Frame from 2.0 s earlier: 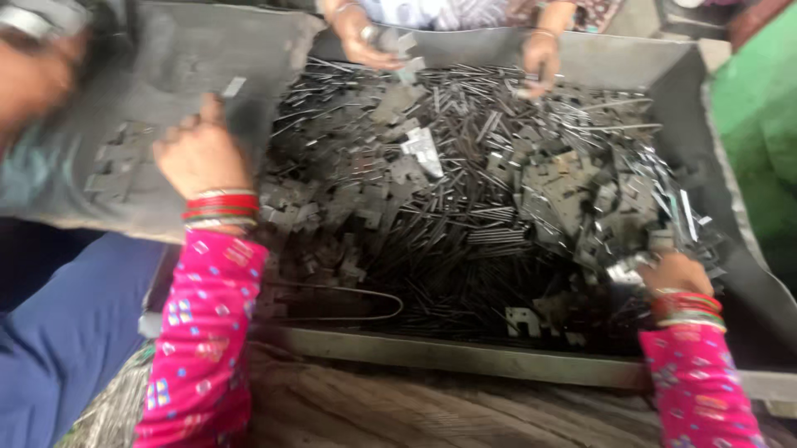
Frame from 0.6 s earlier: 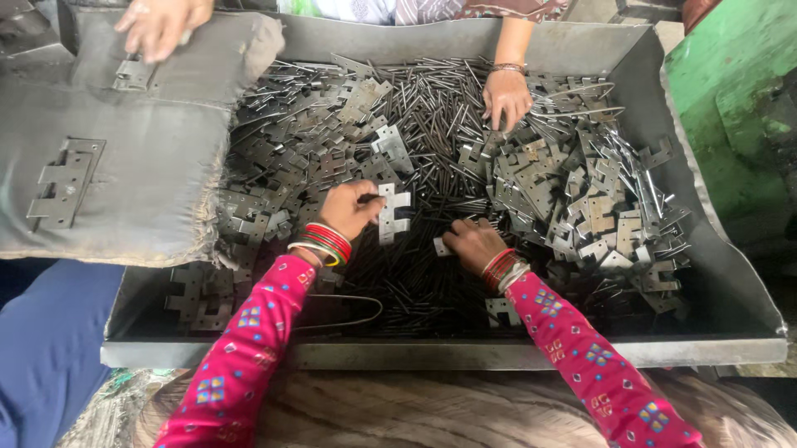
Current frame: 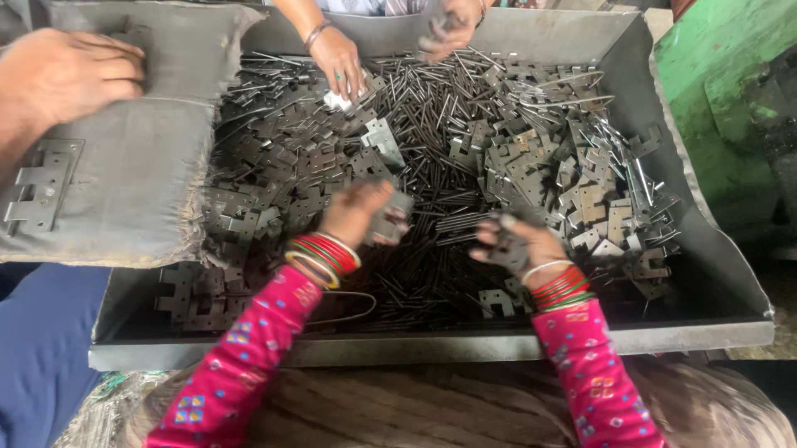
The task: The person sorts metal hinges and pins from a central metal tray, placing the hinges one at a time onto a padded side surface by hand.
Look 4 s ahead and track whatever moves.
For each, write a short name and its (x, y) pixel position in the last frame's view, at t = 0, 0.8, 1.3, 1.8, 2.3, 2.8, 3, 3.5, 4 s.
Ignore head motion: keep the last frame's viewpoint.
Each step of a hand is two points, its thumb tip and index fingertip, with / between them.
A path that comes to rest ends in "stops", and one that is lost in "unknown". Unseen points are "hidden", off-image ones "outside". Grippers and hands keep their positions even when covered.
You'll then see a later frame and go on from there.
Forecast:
steel hinge leaf: (390, 217) (54, 159) (59, 180) (59, 180) (59, 180) (59, 180) hidden hidden hidden
steel hinge leaf: (506, 245) (234, 215) (45, 194) (45, 194) (45, 194) hidden hidden hidden hidden
steel hinge leaf: hidden hidden (513, 262) (519, 240) (536, 247) (455, 249) (389, 172) (107, 137) (102, 172)
steel hinge leaf: hidden hidden hidden hidden (356, 187) (433, 235) (387, 171) (104, 138) (91, 170)
steel hinge leaf: hidden hidden hidden hidden hidden hidden hidden (577, 212) (594, 191)
left hand: (387, 185)/(395, 197) (86, 153)/(81, 145) (341, 214)/(342, 215) (324, 215)/(325, 203) (350, 173)/(359, 171) (423, 256)/(426, 233) (370, 201)/(376, 166) (87, 156)/(85, 140) (345, 215)/(350, 198)
right hand: (506, 217)/(498, 217) (497, 300)/(483, 276) (532, 257)/(521, 250) (502, 266)/(492, 248) (548, 213)/(533, 219) (463, 259)/(456, 239) (533, 242)/(555, 236) (560, 227)/(571, 219) (619, 223)/(633, 195)

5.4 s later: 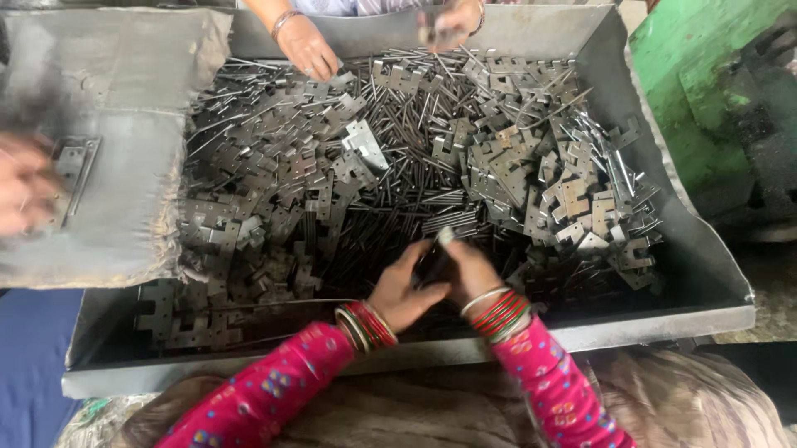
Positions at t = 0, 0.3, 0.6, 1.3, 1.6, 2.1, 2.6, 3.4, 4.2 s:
steel hinge leaf: (436, 261) (390, 206) (121, 75) (78, 155) (78, 155) hidden hidden hidden hidden
steel hinge leaf: (427, 265) (385, 209) (118, 75) (64, 155) (64, 155) hidden hidden hidden hidden
steel hinge leaf: hidden hidden hidden (569, 214) (483, 183) (432, 180) (421, 242) (69, 185) (69, 185)
steel hinge leaf: hidden hidden hidden hidden hidden (325, 170) (418, 242) (51, 183) (51, 183)
left hand: (434, 281)/(433, 243) (365, 223)/(368, 197) (120, 147)/(102, 90) (343, 212)/(331, 187) (344, 216)/(345, 200) (308, 161)/(312, 159) (424, 240)/(414, 217) (263, 159)/(247, 158) (353, 215)/(343, 205)
right hand: (443, 228)/(428, 240) (467, 221)/(485, 204) (542, 200)/(557, 189) (594, 188)/(583, 194) (479, 176)/(474, 170) (422, 186)/(436, 174) (422, 212)/(407, 210) (470, 196)/(483, 187) (464, 200)/(456, 185)

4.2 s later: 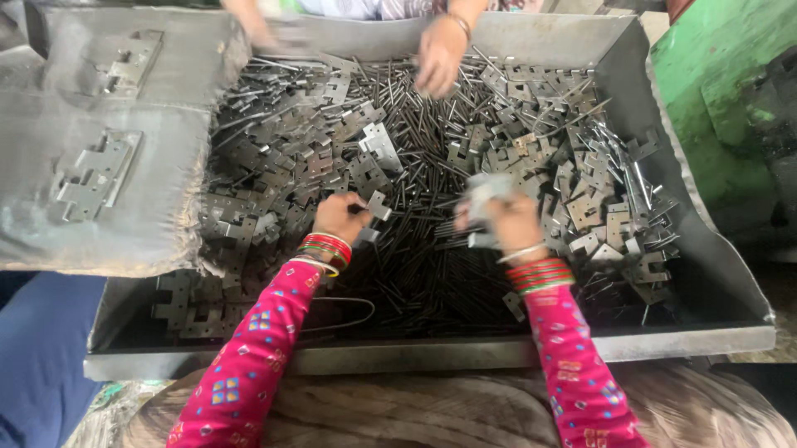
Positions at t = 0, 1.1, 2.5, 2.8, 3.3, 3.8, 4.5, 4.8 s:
steel hinge leaf: (372, 214) (351, 182) (361, 183) (394, 208) (205, 114) (49, 184) stops
steel hinge leaf: (488, 199) (644, 172) (521, 202) (475, 225) (220, 111) (94, 178) stops
steel hinge leaf: hidden hidden hidden hidden hidden (486, 195) (522, 214) (417, 217)
left hand: (368, 214)/(358, 204) (337, 170)/(342, 169) (352, 169)/(358, 167) (396, 200)/(397, 194) (219, 148)/(216, 133) (190, 116)/(185, 117) (335, 215)/(338, 204) (341, 182)/(340, 171)
right hand: (480, 202)/(472, 187) (638, 157)/(625, 167) (502, 211)/(503, 196) (471, 204)/(459, 203) (470, 218)/(491, 200) (485, 213)/(498, 204) (562, 180)/(512, 190) (426, 223)/(429, 214)

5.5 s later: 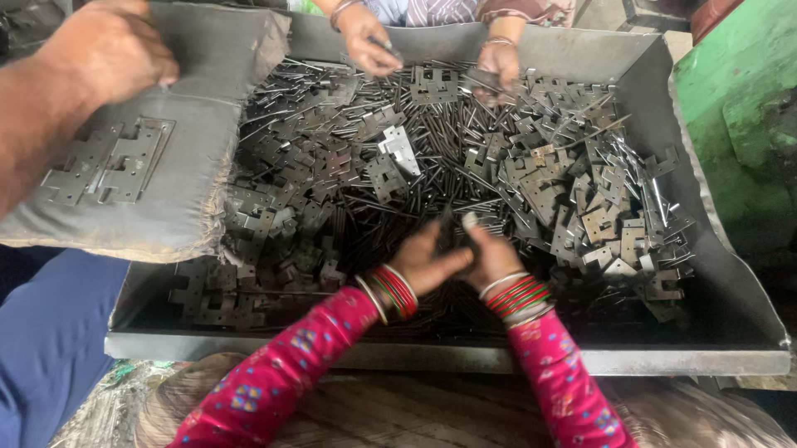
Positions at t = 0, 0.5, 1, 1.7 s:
steel hinge leaf: (451, 233) (211, 98) (69, 176) (69, 176)
steel hinge leaf: (443, 233) (207, 99) (53, 175) (53, 175)
left hand: (456, 255)/(452, 235) (224, 146)/(212, 128) (238, 121)/(227, 117) (387, 195)/(385, 183)
right hand: (471, 221)/(452, 227) (501, 198)/(513, 191) (502, 197)/(511, 194) (506, 200)/(498, 196)

